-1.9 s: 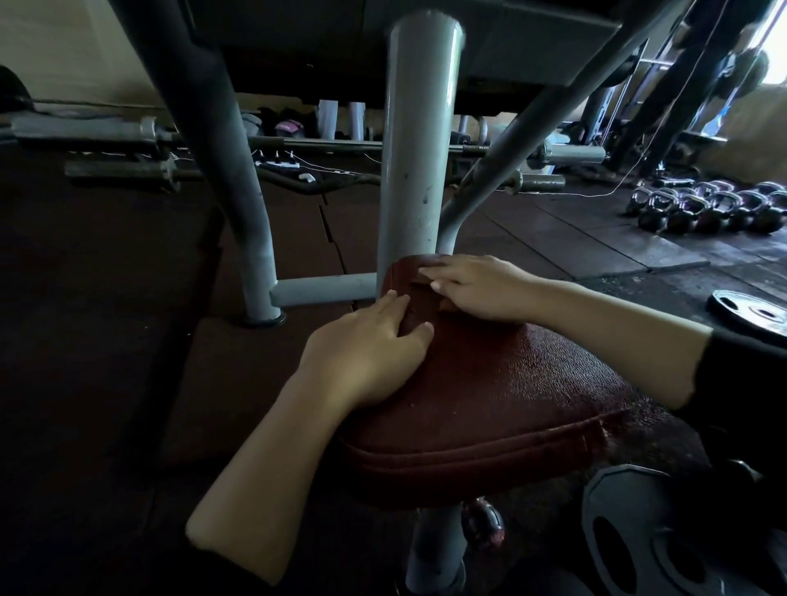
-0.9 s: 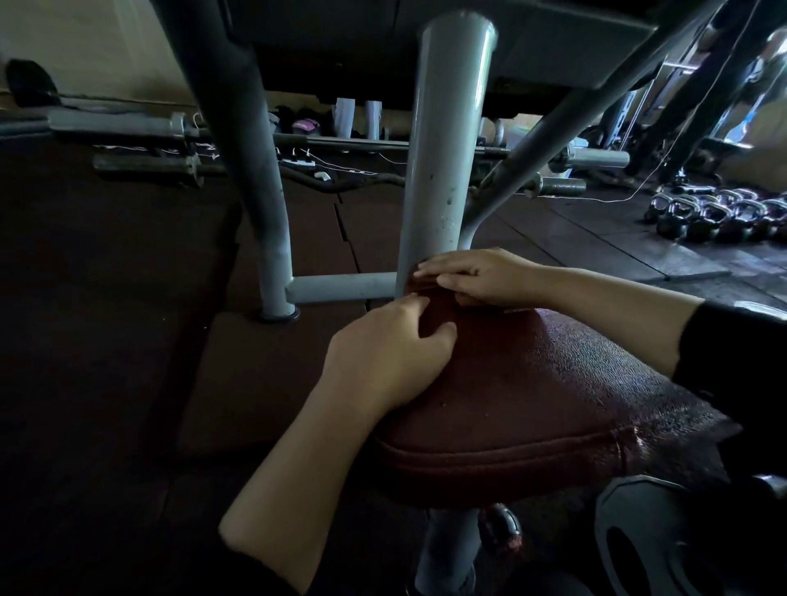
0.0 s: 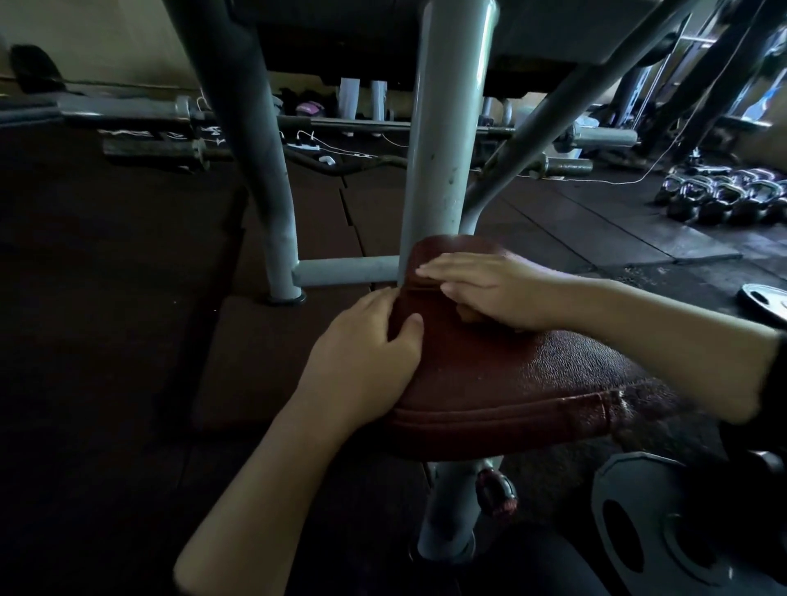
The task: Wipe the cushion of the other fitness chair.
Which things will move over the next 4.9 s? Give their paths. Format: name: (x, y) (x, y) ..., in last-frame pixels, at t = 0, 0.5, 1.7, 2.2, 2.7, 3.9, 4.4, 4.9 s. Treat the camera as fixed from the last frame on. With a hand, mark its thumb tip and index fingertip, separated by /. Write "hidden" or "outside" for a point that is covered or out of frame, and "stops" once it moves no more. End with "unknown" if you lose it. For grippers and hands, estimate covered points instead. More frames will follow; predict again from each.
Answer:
small brown cloth: (457, 304) (475, 335) (564, 372) (518, 381) (556, 361) (479, 361) (387, 348) (456, 297)
left hand: (420, 305)/(409, 278) (418, 305)/(404, 276) (409, 306)/(403, 277) (388, 285)/(407, 295) (572, 326)/(510, 280) (511, 357)/(497, 305) (403, 333)/(380, 308) (443, 284)/(436, 257)
right hand: (442, 283)/(416, 265) (445, 313)/(419, 285) (538, 323)/(506, 304) (487, 333)/(456, 306) (547, 323)/(524, 301) (534, 330)/(512, 311) (533, 331)/(511, 312) (468, 285)/(466, 268)

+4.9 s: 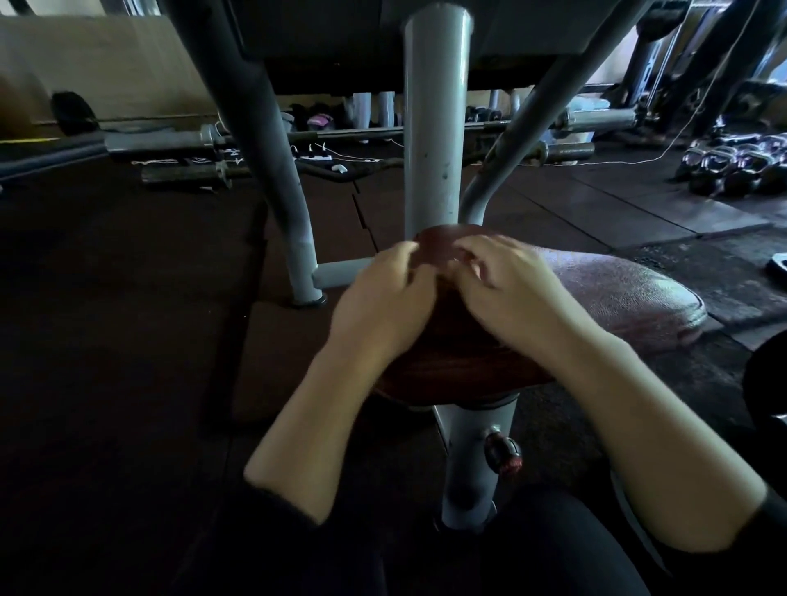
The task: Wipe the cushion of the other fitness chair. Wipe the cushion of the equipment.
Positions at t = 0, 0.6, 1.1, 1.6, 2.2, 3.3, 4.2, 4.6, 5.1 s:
small brown cloth: (443, 273) (447, 277) (469, 263) (462, 252) (463, 5) hidden hidden hidden outside
left hand: (430, 262)/(426, 242) (410, 283)/(405, 277) (441, 274)/(429, 253) (443, 260)/(428, 246) (380, 25)/(364, 59) unknown
right hand: (449, 261)/(450, 248) (465, 290)/(462, 273) (460, 259)/(453, 250) (465, 269)/(448, 243) outside/(480, 15) unknown

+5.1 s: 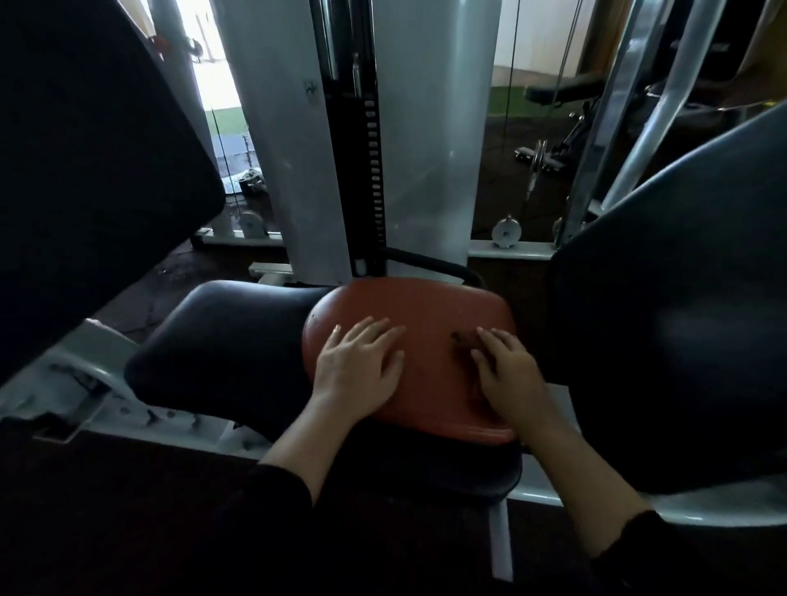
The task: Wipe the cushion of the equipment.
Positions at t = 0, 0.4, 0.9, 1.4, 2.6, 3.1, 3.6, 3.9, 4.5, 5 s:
small brown cloth: (466, 345) (465, 356) (454, 350) (466, 349) (441, 359) (481, 307) (469, 301) (456, 311) (458, 304) (435, 292)
left hand: (400, 349)/(402, 322) (398, 362)/(400, 337) (396, 362)/(399, 336) (396, 364)/(399, 336) (410, 339)/(407, 306) (410, 339)/(407, 305) (409, 338)/(407, 306) (410, 338)/(407, 305) (410, 338)/(407, 306) (356, 333)/(335, 305)
right hand: (475, 355)/(478, 332) (468, 354)/(462, 334) (454, 352)/(448, 328) (469, 354)/(463, 328) (445, 361)/(428, 337) (486, 306)/(481, 288) (471, 288)/(465, 278) (456, 311)/(454, 291) (457, 295)/(461, 285) (432, 281)/(429, 272)

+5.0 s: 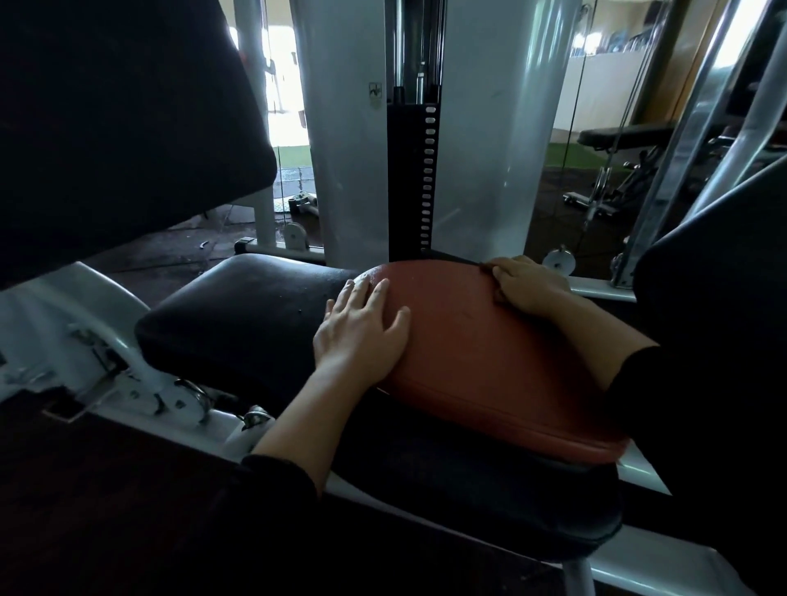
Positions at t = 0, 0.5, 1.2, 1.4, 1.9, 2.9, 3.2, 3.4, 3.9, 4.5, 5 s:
small brown cloth: (497, 280) (450, 298) (479, 285) (432, 277) (464, 323) (475, 380) (449, 334) (448, 370) (393, 321) (438, 336) (376, 306)
left hand: (405, 303)/(382, 273) (400, 304)/(379, 274) (400, 304)/(379, 273) (399, 303)/(379, 273) (398, 304)/(380, 275) (386, 304)/(381, 276) (385, 302)/(381, 276) (383, 303)/(380, 275) (362, 296)/(362, 281) (451, 340)/(442, 304) (376, 282)/(369, 264)
right hand: (497, 264)/(490, 259) (453, 288)/(437, 269) (486, 275)/(473, 263) (437, 269)/(428, 254) (471, 321)/(448, 298) (486, 416)/(444, 391) (440, 341)/(415, 312) (460, 387)/(421, 363) (395, 304)/(380, 282) (456, 344)/(447, 320) (456, 345)/(443, 320)

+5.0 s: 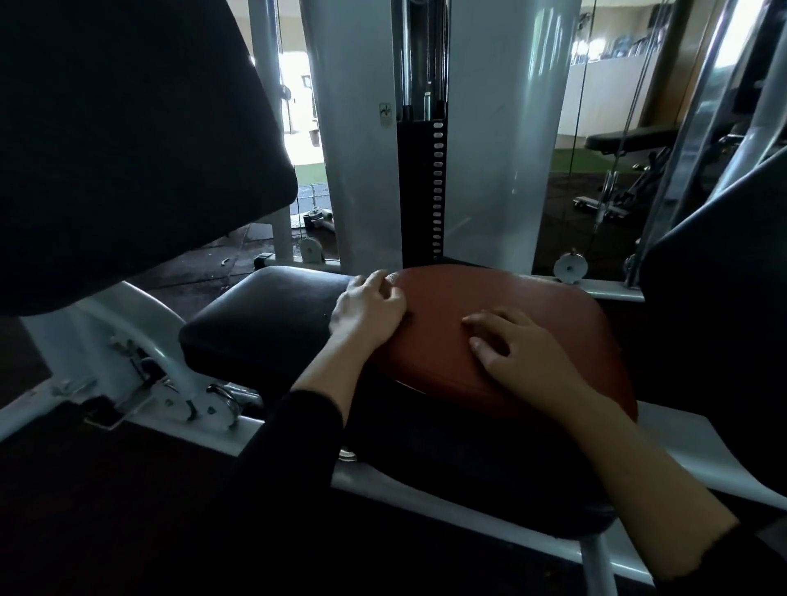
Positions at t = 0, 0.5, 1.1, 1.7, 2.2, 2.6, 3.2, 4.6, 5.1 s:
small brown cloth: (396, 307) (434, 299) (409, 304) (417, 324) (427, 267) (509, 270) (496, 273) (373, 309) (368, 311)
left hand: (395, 286)/(388, 270) (434, 272)/(437, 259) (436, 290)/(442, 272) (411, 267)/(406, 243) (414, 270)/(413, 268) (468, 278)/(461, 259) (467, 278)/(460, 259) (355, 300)/(356, 294) (339, 303)/(334, 295)
right hand: (471, 339)/(458, 317) (471, 335)/(460, 315) (471, 335)/(459, 312) (460, 296)/(459, 302) (419, 277)/(431, 270) (504, 266)/(500, 258) (500, 262)/(500, 264) (378, 309)/(373, 303) (376, 299)/(373, 297)

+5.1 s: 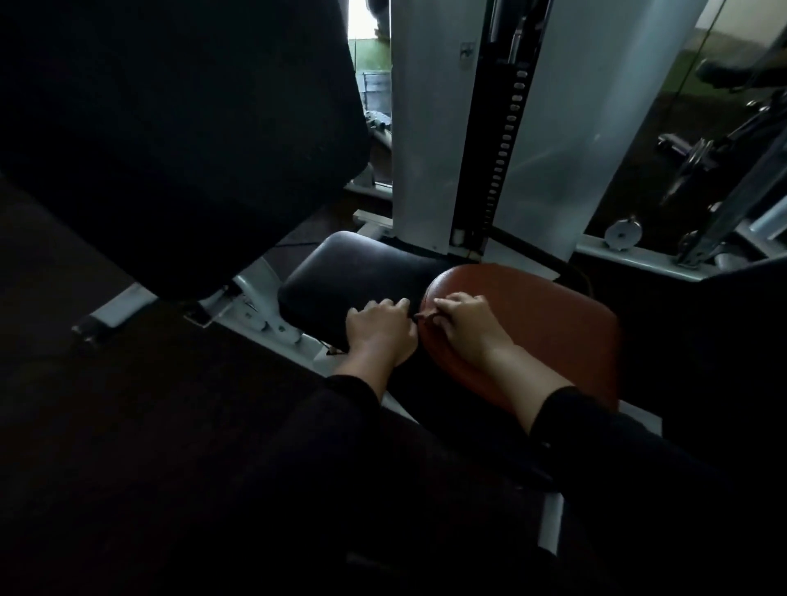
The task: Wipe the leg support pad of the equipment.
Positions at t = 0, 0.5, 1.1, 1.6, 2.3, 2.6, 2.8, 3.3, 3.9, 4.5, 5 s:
small brown cloth: (429, 317) (439, 350) outside outside outside outside outside outside outside (148, 10) (225, 43)
left hand: (410, 317)/(405, 301) (411, 335)/(381, 332) unknown
right hand: (437, 315)/(434, 306) (456, 344)/(453, 329) outside unknown

